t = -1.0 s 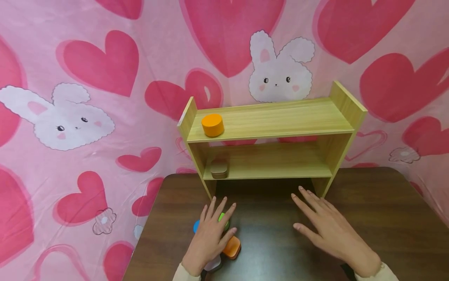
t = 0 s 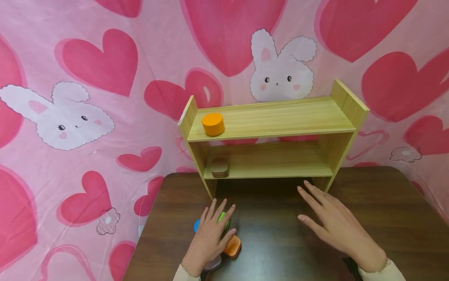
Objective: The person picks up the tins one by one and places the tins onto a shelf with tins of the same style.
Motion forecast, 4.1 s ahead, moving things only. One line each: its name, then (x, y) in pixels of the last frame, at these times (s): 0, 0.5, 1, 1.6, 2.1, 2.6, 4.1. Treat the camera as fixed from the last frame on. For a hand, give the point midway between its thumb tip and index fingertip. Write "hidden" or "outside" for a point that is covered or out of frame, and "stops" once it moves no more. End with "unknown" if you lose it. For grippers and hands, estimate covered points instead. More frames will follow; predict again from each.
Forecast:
left hand: (237, 219) (237, 225) (237, 229) (237, 232) (239, 234) (239, 236) (239, 244)
right hand: (300, 204) (302, 201) (307, 198) (312, 194) (318, 190) (324, 185) (342, 170)

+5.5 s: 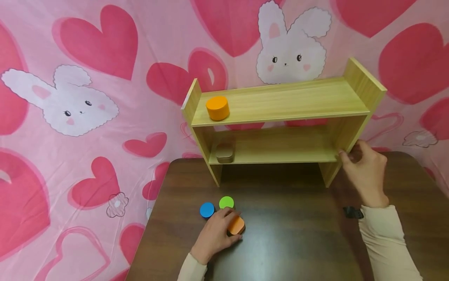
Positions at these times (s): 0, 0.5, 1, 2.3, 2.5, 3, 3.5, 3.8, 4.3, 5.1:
orange square tin: (236, 226) (236, 226) (236, 226) (237, 222) (238, 220) (238, 216) (243, 206) (247, 205) (255, 196) (260, 181)
left hand: (241, 228) (241, 228) (240, 229) (241, 224) (242, 222) (242, 217) (248, 208) (253, 206) (260, 197) (266, 182)

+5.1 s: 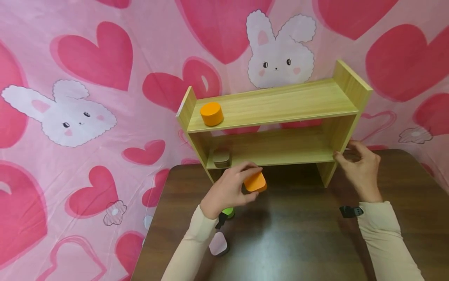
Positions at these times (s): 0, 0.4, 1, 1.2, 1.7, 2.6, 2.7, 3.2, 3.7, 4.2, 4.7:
orange square tin: (255, 183) (256, 172) (258, 163) (259, 161) (261, 154) (265, 152) stops
left hand: (261, 183) (262, 173) (264, 163) (265, 161) (266, 155) (271, 152) (271, 152) (271, 150) (263, 150) (247, 161) (233, 170)

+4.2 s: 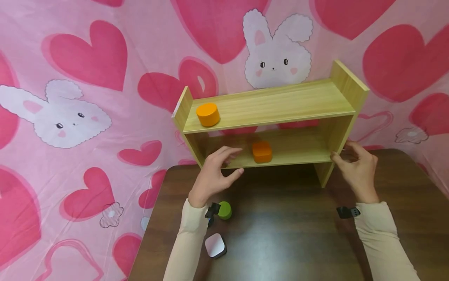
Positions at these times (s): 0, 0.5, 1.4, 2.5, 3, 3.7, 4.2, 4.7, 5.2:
left hand: (244, 162) (230, 171) (218, 196) (219, 226) (219, 233) (220, 238) (222, 242) stops

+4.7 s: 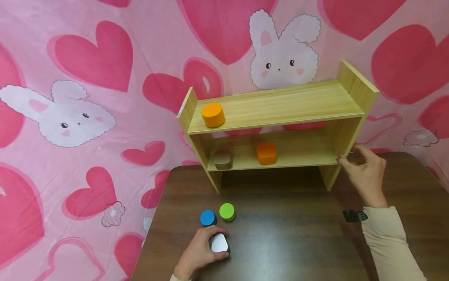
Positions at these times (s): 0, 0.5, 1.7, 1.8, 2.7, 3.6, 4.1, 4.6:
silver square tin: (220, 244) (219, 243) (226, 230) (227, 228) (230, 218) (242, 205) (253, 193) (265, 180)
left hand: (228, 246) (228, 246) (233, 233) (234, 231) (238, 220) (250, 206) (262, 194) (275, 181)

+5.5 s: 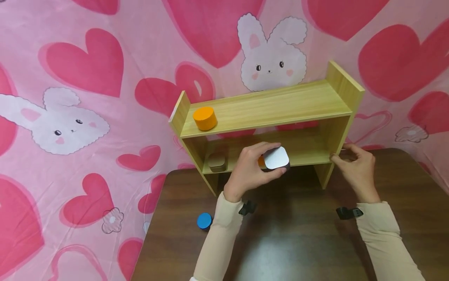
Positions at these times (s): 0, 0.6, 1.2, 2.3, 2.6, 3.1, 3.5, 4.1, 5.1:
silver square tin: (276, 159) (288, 150) (300, 143) (313, 146) (312, 149) stops
left hand: (285, 160) (298, 148) (311, 141) (321, 149) (320, 151) (320, 152) (320, 145) (312, 148) (275, 167)

